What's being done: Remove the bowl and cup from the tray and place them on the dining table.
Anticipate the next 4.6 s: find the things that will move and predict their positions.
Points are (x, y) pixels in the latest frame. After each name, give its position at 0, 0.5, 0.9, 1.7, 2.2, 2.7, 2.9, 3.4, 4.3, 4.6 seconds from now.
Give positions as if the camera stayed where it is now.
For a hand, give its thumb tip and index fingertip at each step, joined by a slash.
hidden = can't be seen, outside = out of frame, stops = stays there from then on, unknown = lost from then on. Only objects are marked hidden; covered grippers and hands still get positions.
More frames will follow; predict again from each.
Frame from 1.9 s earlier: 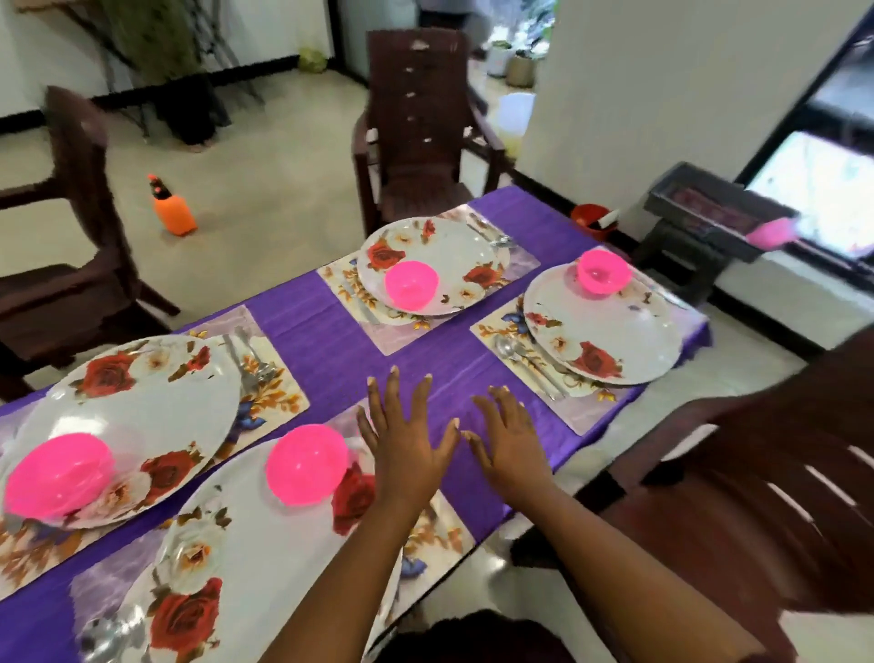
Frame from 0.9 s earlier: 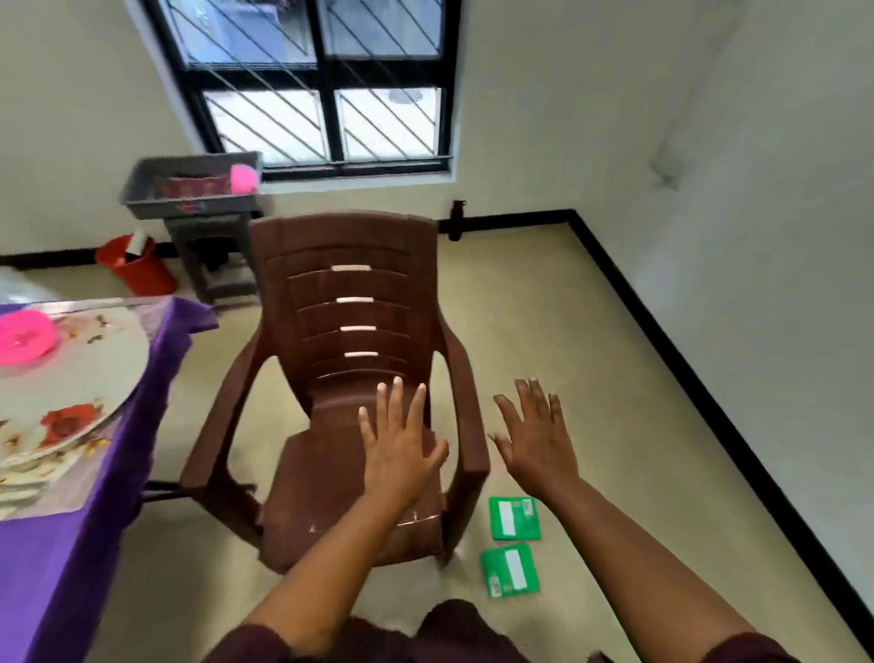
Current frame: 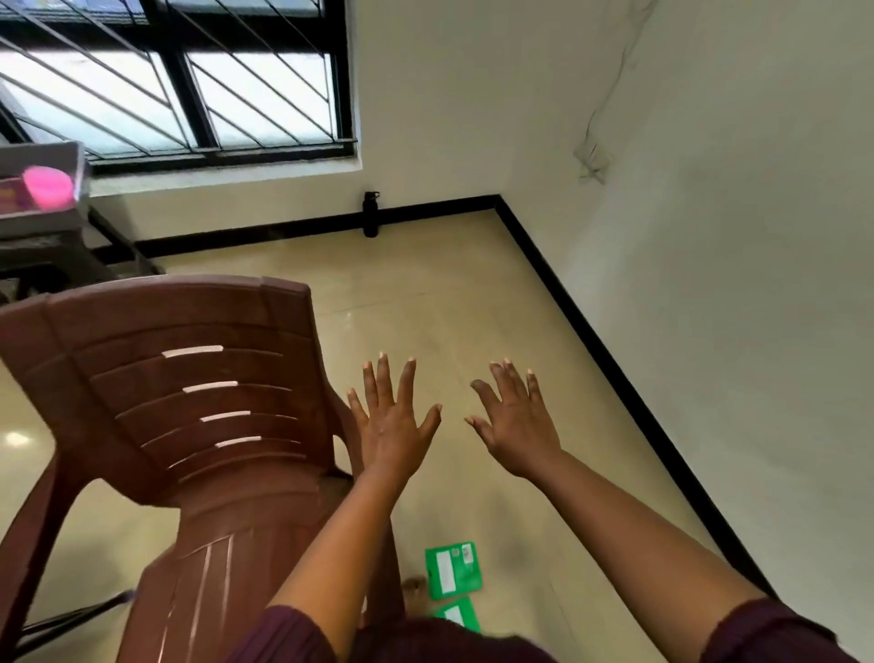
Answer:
translucent pink plastic cup: (49, 186) (49, 186) (49, 186) (49, 186) (49, 186) (49, 186) (49, 186) (49, 186) (17, 173) outside
translucent pink plastic cup: hidden hidden hidden hidden hidden hidden hidden hidden (31, 175) outside
left hand: (433, 400)/(405, 356) (395, 370)/(365, 333) (400, 321)/(370, 292) (291, 196)/(261, 171) (211, 162)/(175, 147) (133, 146)/(87, 136) (97, 147)/(52, 140) (39, 163)/(14, 168) outside outside
right hand: (468, 407)/(473, 373) (406, 348)/(403, 321) (400, 294)/(391, 278) (309, 165)/(296, 157) (231, 137)/(220, 135) (140, 105)/(134, 109) (95, 117)/(78, 114) (55, 147)/(27, 161) (27, 165)/(25, 168) outside

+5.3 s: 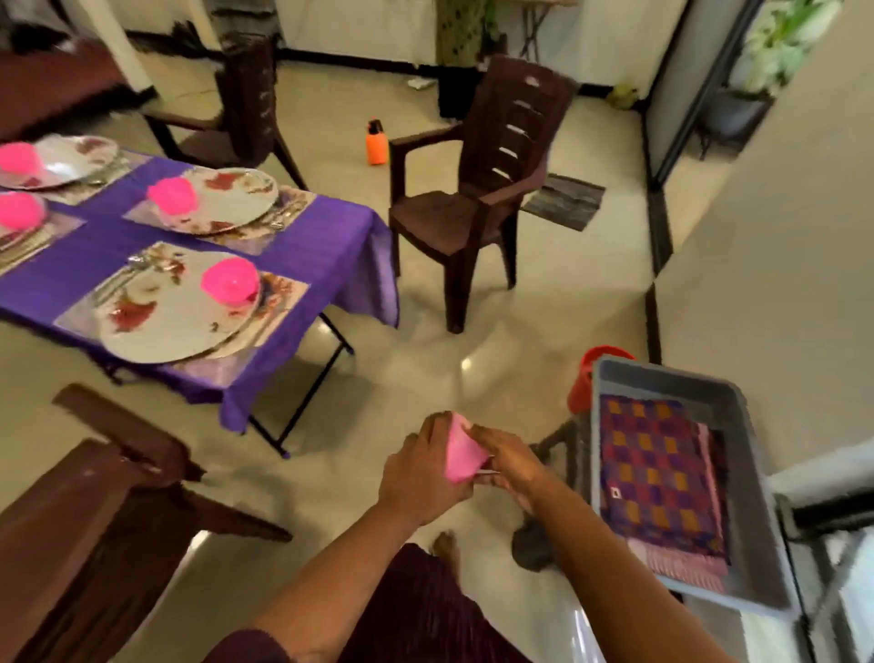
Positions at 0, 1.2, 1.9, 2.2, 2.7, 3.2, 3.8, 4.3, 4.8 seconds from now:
translucent pink plastic cup: (464, 448) (265, 247) (242, 225) (263, 237) (269, 253) stops
translucent pink plastic cup: hidden hidden (228, 255) (190, 287) (188, 300) (200, 301) (196, 258) (276, 172) (303, 158)
translucent pink plastic cup: hidden (258, 294) (248, 289) (223, 313) (225, 324) (236, 326) (234, 284) (296, 205) (315, 180)
left hand: (481, 479)/(454, 413) (279, 244)/(235, 225) (245, 246)/(205, 260) (203, 272)/(174, 307) (200, 289)/(178, 320) (210, 289)/(190, 323) (208, 243)/(185, 282) (290, 170)/(266, 182) (313, 140)/(291, 156)
right hand: (463, 426)/(462, 439) (248, 224)/(266, 246) (224, 188)/(247, 200) (247, 226)/(261, 208) (266, 258)/(257, 227) (274, 266)/(255, 239) (260, 199)/(265, 189) (287, 158)/(284, 172) (287, 150)/(286, 163)

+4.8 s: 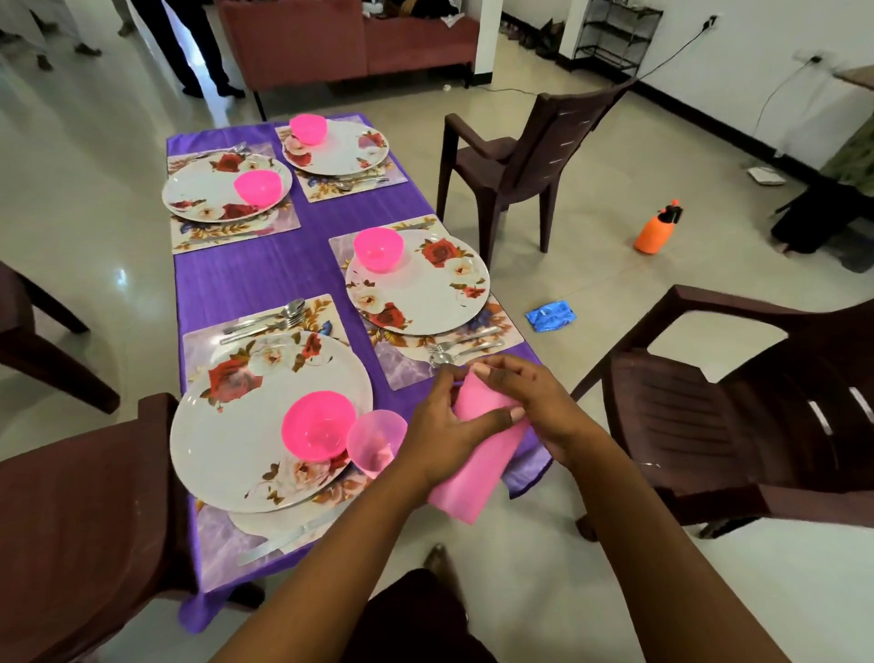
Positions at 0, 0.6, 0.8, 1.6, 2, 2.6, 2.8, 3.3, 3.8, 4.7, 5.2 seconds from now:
translucent pink plastic cup: (490, 398) (529, 297) (531, 296) (493, 237) (449, 219) (379, 186) (355, 185) (330, 209) (330, 227) stops
translucent pink plastic cup: hidden hidden hidden (502, 287) (470, 253) (431, 194) (407, 203) (363, 204) (393, 220) (348, 139) (335, 96)
translucent pink plastic cup: (477, 462) (532, 339) (545, 333) (539, 314) (506, 271) (468, 204) (444, 209) (396, 204) (419, 211) (385, 147) (364, 104)
left hand: (518, 408)/(479, 375) (550, 287)/(513, 286) (559, 282)/(515, 294) (525, 261)/(492, 298) (484, 234)/(462, 262) (448, 168)/(428, 216) (418, 182)/(407, 215) (377, 175)/(365, 231) (402, 190)/(394, 238) (359, 117)/(347, 151) (344, 77)/(321, 98)
right hand: (475, 374)/(468, 371) (520, 265)/(505, 284) (524, 265)/(510, 285) (499, 179)/(476, 209) (465, 161)/(439, 194) (386, 142)/(380, 146) (360, 152)/(351, 144) (352, 198)/(317, 180) (358, 213)/(316, 202) (329, 115)/(336, 139) (323, 80)/(330, 92)

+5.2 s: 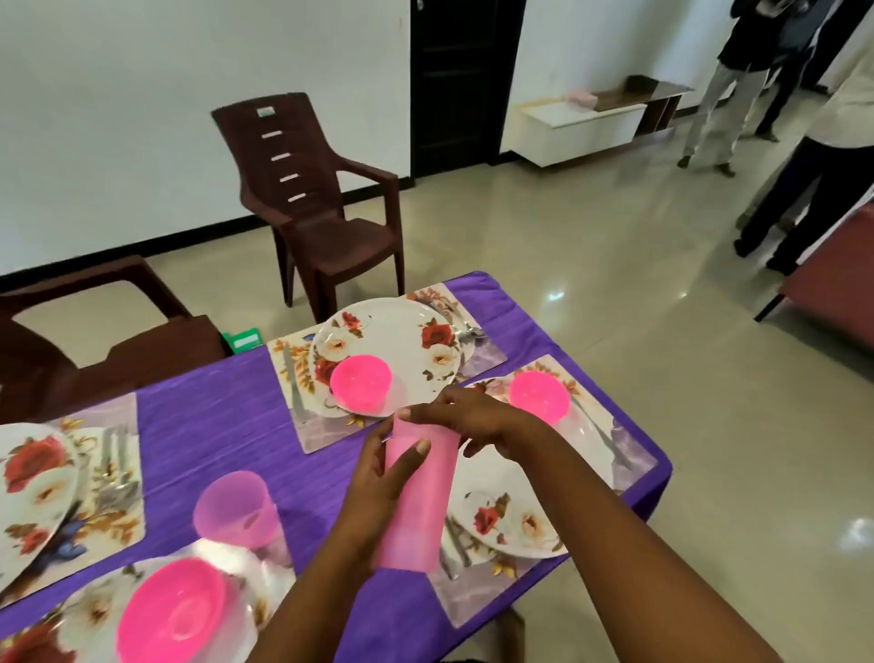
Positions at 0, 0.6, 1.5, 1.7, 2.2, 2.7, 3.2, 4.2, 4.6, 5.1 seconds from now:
translucent pink plastic cup: (425, 437) (569, 332) (548, 349) stops
translucent pink plastic cup: (417, 503) (542, 427) (537, 430) (542, 437) (577, 442) (674, 428) (721, 321) (542, 189) (461, 176) (394, 198)
left hand: (426, 444)/(405, 417) (533, 371)/(515, 377) (519, 383)/(501, 389) (523, 385)/(504, 392) (565, 385)/(533, 396) (690, 399)/(644, 384) (728, 300)/(688, 299) (546, 174)/(507, 184) (460, 161)/(430, 174) (382, 188)/(367, 209)
right hand: (401, 410)/(432, 426) (569, 327)/(593, 304) (554, 365)/(555, 319) (549, 357)/(561, 311) (560, 368)/(561, 390) (671, 361)/(676, 393) (713, 278)/(722, 299) (535, 161)/(537, 171) (447, 153)/(452, 165) (370, 179)/(370, 200)

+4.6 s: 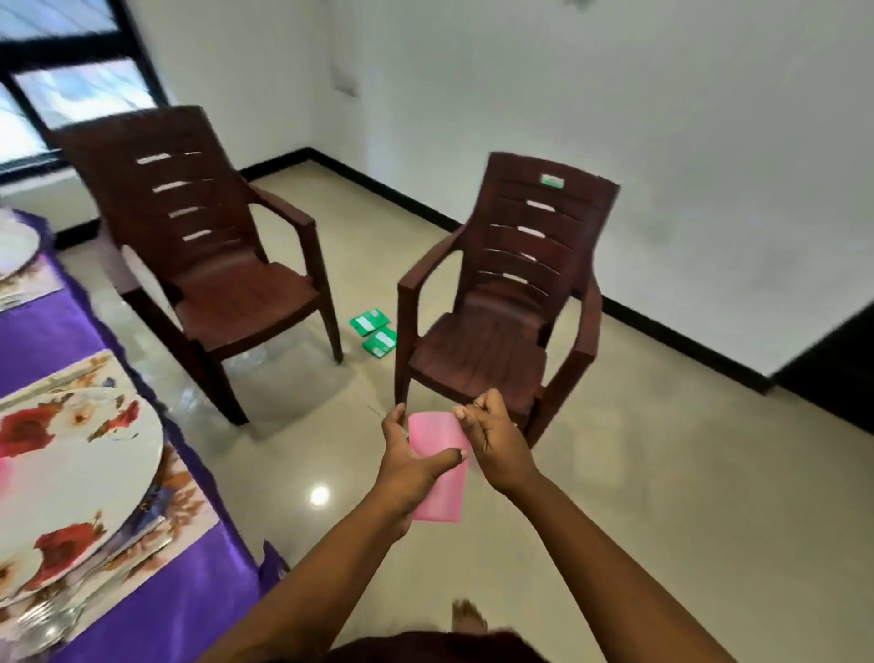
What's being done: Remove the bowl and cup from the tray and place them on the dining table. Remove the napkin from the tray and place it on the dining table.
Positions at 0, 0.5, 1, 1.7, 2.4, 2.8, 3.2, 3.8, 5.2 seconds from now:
translucent pink plastic cup: (438, 465) (269, 371) (7, 319) outside outside outside outside outside hidden
left hand: (464, 446)/(402, 403) (282, 346)/(192, 346) (59, 315)/outside outside outside outside outside outside (265, 129)/(234, 114)
right hand: (457, 408)/(456, 433) (255, 321)/(267, 343) (35, 335)/(32, 316) outside outside (37, 385)/outside (58, 384)/outside (25, 367)/outside (293, 123)/(299, 133)

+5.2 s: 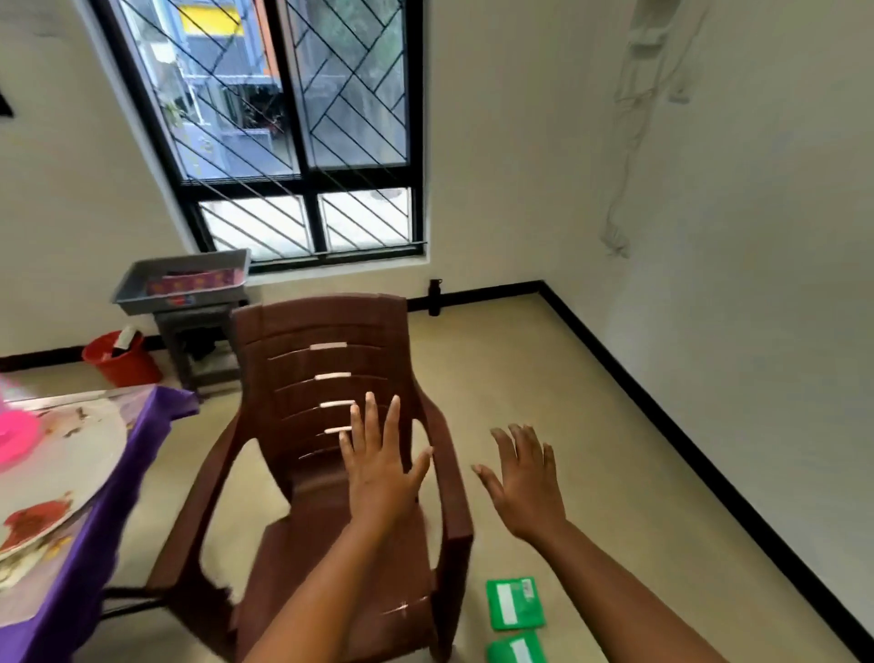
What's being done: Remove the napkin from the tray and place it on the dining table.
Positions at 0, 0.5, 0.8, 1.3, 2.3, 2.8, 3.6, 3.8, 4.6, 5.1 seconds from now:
purple and orange checkered napkin: (191, 283) (191, 283) (191, 283) (191, 283) (191, 283) (191, 283) (191, 283) (173, 274) (127, 182) (124, 184)
left hand: (426, 447)/(391, 398) (528, 370)/(506, 327) (543, 321)/(524, 291) (488, 253)/(476, 236) (283, 242)/(269, 240) (223, 236)/(210, 236) (194, 254)/(186, 255) (190, 255)/(183, 254) (118, 206)/(106, 172) (111, 183)/(95, 169)
right hand: (480, 459)/(494, 433) (593, 371)/(604, 358) (597, 316)/(606, 306) (535, 229)/(532, 237) (293, 214)/(292, 219) (229, 228)/(228, 228) (209, 274)/(213, 278) (199, 260)/(198, 262) (122, 151)/(108, 148) (132, 166)/(129, 155)

